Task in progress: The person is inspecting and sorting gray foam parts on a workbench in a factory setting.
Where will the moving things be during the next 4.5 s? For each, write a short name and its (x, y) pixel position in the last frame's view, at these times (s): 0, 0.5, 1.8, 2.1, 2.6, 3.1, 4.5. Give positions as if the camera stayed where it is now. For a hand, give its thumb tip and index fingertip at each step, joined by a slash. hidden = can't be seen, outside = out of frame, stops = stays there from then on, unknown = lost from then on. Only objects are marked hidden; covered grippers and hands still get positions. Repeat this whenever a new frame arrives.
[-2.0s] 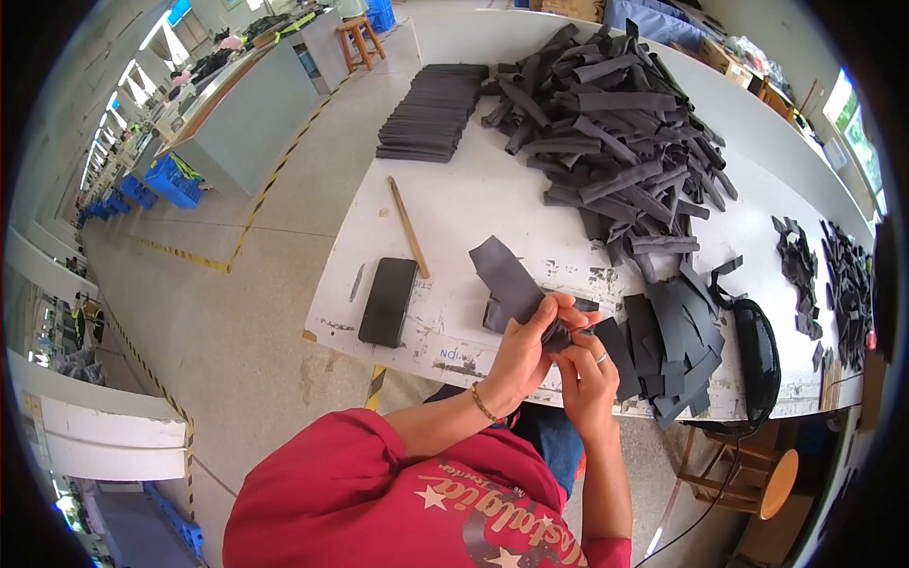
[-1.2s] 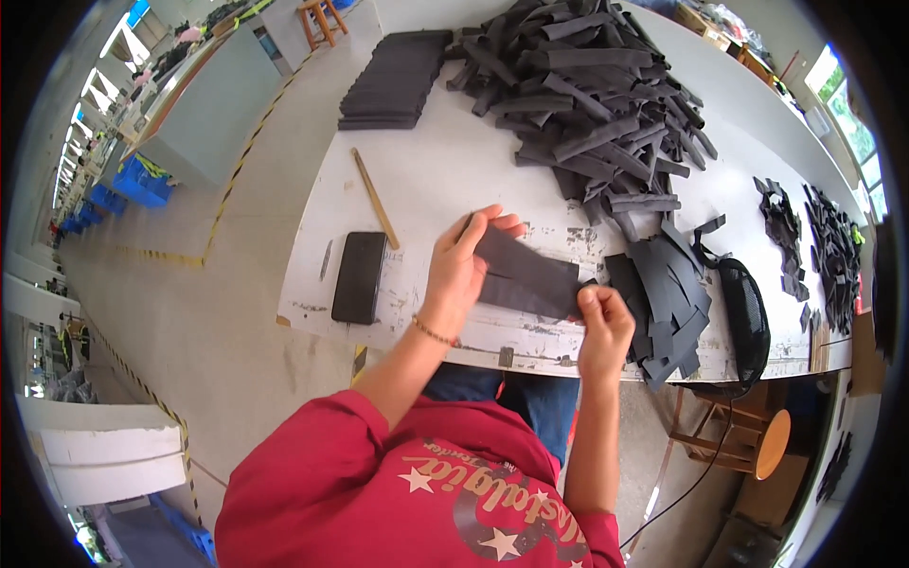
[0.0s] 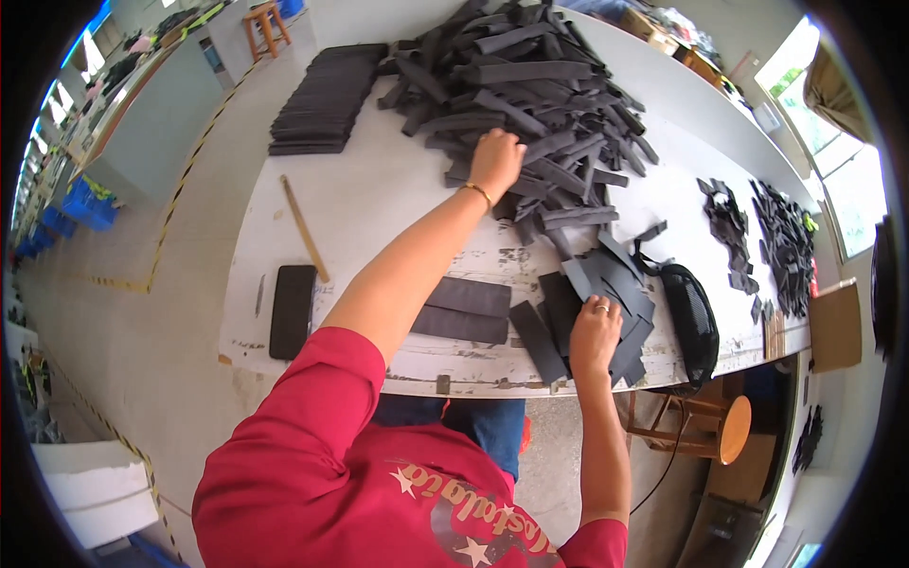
gray fabric sleeve: (497, 153) (501, 169) (483, 263) (461, 254) (435, 266) (428, 266) (420, 286)
black rectangular foam insert: (581, 281) (618, 295) (545, 330) (507, 341) (491, 331) (481, 322) hidden
left hand: (523, 153)/(515, 148) (503, 184)/(501, 185) (494, 282)/(496, 270) (499, 277)/(508, 268) (472, 276)/(496, 278) (469, 292)/(496, 295) (449, 294)/(474, 290)
right hand: (589, 313)/(598, 301) (612, 320)/(636, 291) (536, 336)/(538, 313) (495, 342)/(518, 316) (487, 350)/(498, 343) (478, 337)/(484, 334) (480, 350)/(487, 348)

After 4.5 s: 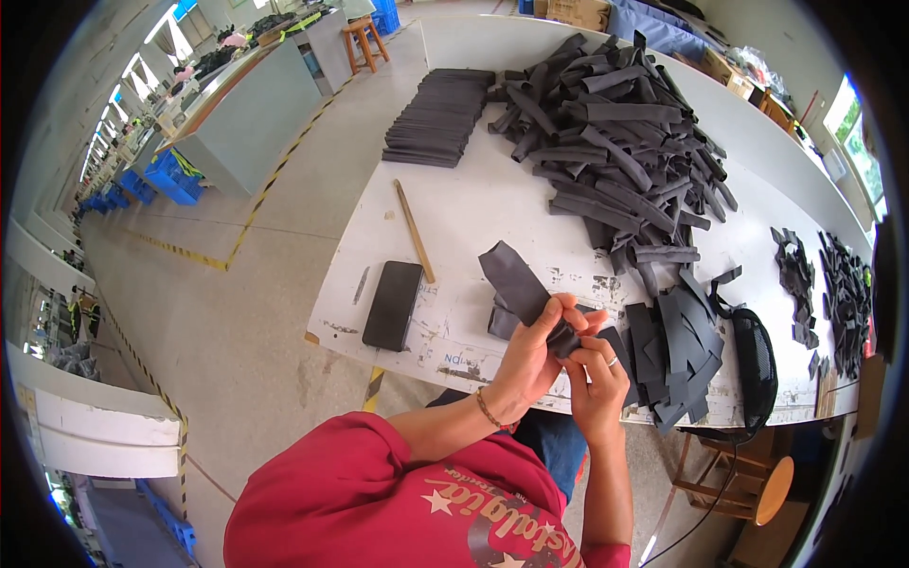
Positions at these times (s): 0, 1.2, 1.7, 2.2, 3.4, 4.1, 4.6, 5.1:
gray fabric sleeve: (514, 297) (514, 297) (514, 297) (514, 297) (556, 311) (577, 292) stops
gray fabric sleeve: (524, 293) (546, 318) (549, 323) (539, 338) (546, 350) stops
left hand: (550, 302)/(571, 302) (504, 282)/(517, 283) (513, 284)/(515, 286) (510, 317)/(500, 315) (560, 329)/(576, 290) (585, 305)/(589, 286) (596, 217)/(594, 224) (588, 228)/(590, 236)
right hand: (568, 359)/(576, 357) (593, 356)/(602, 356) (603, 334)/(599, 338) (582, 338)/(594, 340) (605, 333)/(616, 330) (649, 341)/(654, 335) (657, 340)/(671, 333) (654, 349)/(659, 343)

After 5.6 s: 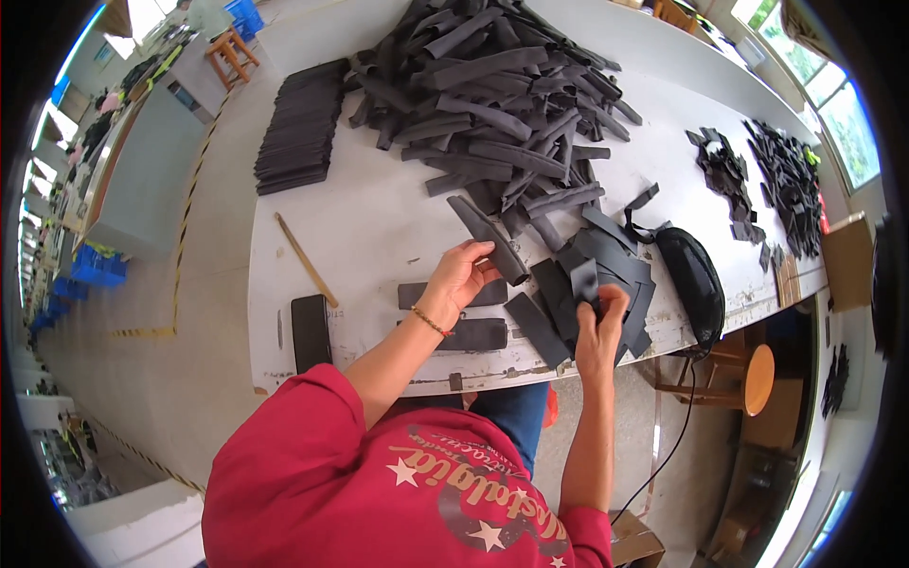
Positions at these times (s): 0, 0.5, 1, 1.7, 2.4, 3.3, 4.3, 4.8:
gray fabric sleeve: (487, 239) (483, 260) (483, 276) (465, 266) (411, 252) (402, 272) (399, 279) (398, 280)
black rectangular foam insert: (584, 281) (546, 309) (536, 311) (530, 313) (479, 311) hidden hidden hidden
left hand: (488, 244)/(493, 244) (486, 260)/(503, 257) (486, 273)/(497, 266) (490, 280)/(492, 272) (451, 266)/(474, 264) (450, 276)/(475, 275) (424, 273)/(449, 268) (408, 261)/(437, 247)
right hand: (583, 307)/(600, 293) (552, 332)/(566, 314) (553, 320)/(550, 305) (523, 319)/(533, 291) (477, 325)/(485, 309) (469, 320)/(473, 312) (473, 323)/(476, 320) (477, 311)/(487, 308)

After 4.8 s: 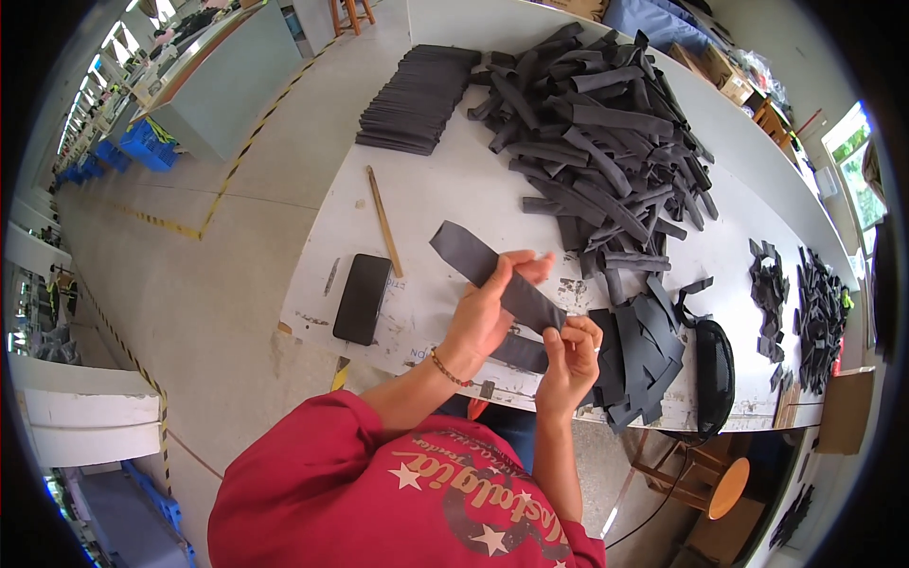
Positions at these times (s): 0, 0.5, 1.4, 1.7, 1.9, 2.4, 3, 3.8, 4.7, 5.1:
gray fabric sleeve: (497, 277) (522, 301) (531, 312) stops
gray fabric sleeve: hidden hidden hidden hidden hidden (572, 255) (531, 260) (523, 275) (512, 258) (499, 267)
black rectangular foam insert: hidden hidden (629, 330) (626, 332) (606, 337) (594, 330) (570, 315) (568, 338) (544, 343) (534, 334)
left hand: (508, 264)/(537, 261) (502, 264)/(507, 266) (559, 246)/(557, 244) (634, 242)/(630, 244) (622, 259)/(619, 251) (572, 281)/(571, 269) (535, 269)/(550, 268) (531, 269)/(527, 265) (545, 286)/(557, 286) (528, 279)/(543, 283)
right hand: (546, 331)/(554, 332) (572, 318)/(569, 318) (622, 347)/(637, 341) (622, 361)/(633, 353) (618, 364)/(626, 353) (592, 357)/(605, 348) (553, 341)/(568, 338) (564, 352)/(567, 328) (534, 348)/(551, 328) (533, 340)/(540, 331)

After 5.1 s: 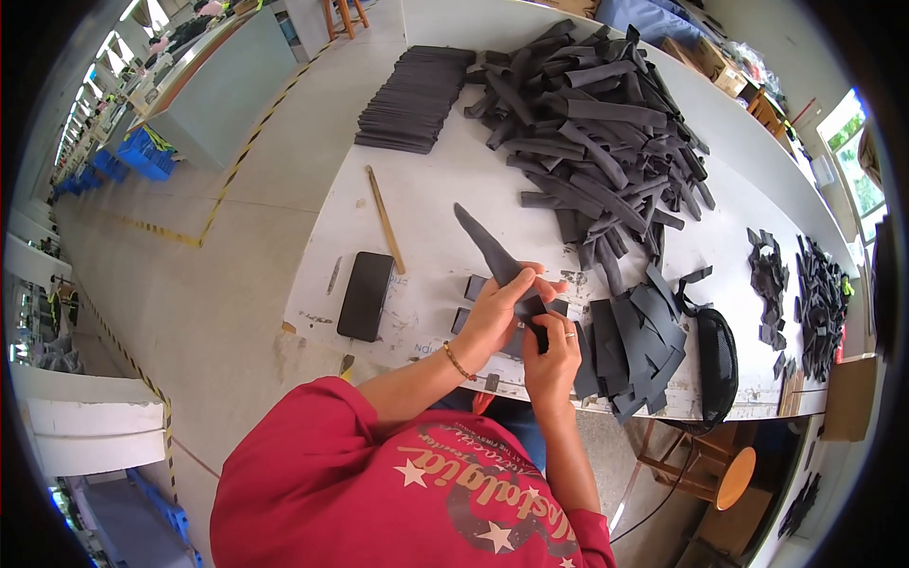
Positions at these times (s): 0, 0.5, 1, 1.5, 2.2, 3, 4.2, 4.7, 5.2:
gray fabric sleeve: (498, 258) (487, 255) (475, 260) (477, 259) (481, 269) (480, 258) (503, 290) (503, 338) (512, 340)
black rectangular foam insert: (535, 324) (535, 321) (521, 307) hidden hidden hidden hidden hidden hidden
left hand: (528, 268)/(542, 272) (525, 269)/(544, 277) (510, 269)/(530, 276) (513, 267)/(532, 277) (500, 255)/(520, 254) (486, 242)/(512, 235) (466, 253)/(476, 256) (473, 319)/(463, 315) (498, 351)/(505, 320)
right hand: (534, 330)/(541, 320) (533, 335)/(543, 326) (526, 326)/(529, 321) (522, 320)/(529, 314) (526, 328)/(530, 321) (523, 310)/(529, 314) (550, 313)/(548, 318) (546, 350)/(561, 346) (614, 325)/(617, 326)

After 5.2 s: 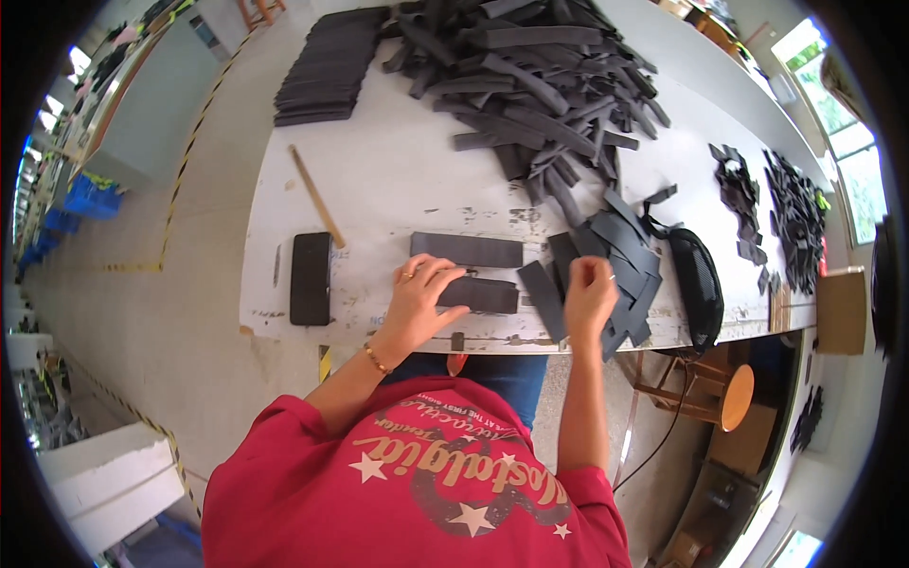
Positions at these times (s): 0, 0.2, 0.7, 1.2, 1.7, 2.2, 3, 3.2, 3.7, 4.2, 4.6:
gray fabric sleeve: hidden hidden hidden hidden hidden hidden hidden (535, 174) (549, 189) (550, 215) (515, 211)
bunch of black foam inserts: hidden (627, 214) (633, 200) (519, 280) (513, 277) (588, 270) (611, 271) (611, 271) (611, 271) hidden hidden
black rectangular foam insert: hidden hidden hidden hidden hidden (545, 290) (545, 297) (545, 294) (561, 255) (565, 262) (552, 254)
left hand: (462, 309)/(462, 275) (466, 292)/(465, 277) (473, 282)/(473, 273) (508, 257)/(514, 252) (488, 244)/(494, 247) (530, 268)/(533, 284) (543, 191)/(542, 187) (531, 172)/(538, 162) (532, 231)/(534, 229) (513, 267)/(513, 263) (494, 226)/(512, 234)
right hand: (583, 262)/(587, 264) (637, 229)/(640, 229) (638, 208)/(636, 204) (525, 286)/(525, 279) (520, 295)/(528, 287) (581, 293)/(595, 279) (565, 287)/(581, 288) (551, 298)/(568, 288) (555, 234)/(544, 239) (549, 240)/(548, 250) (536, 238)/(531, 239)

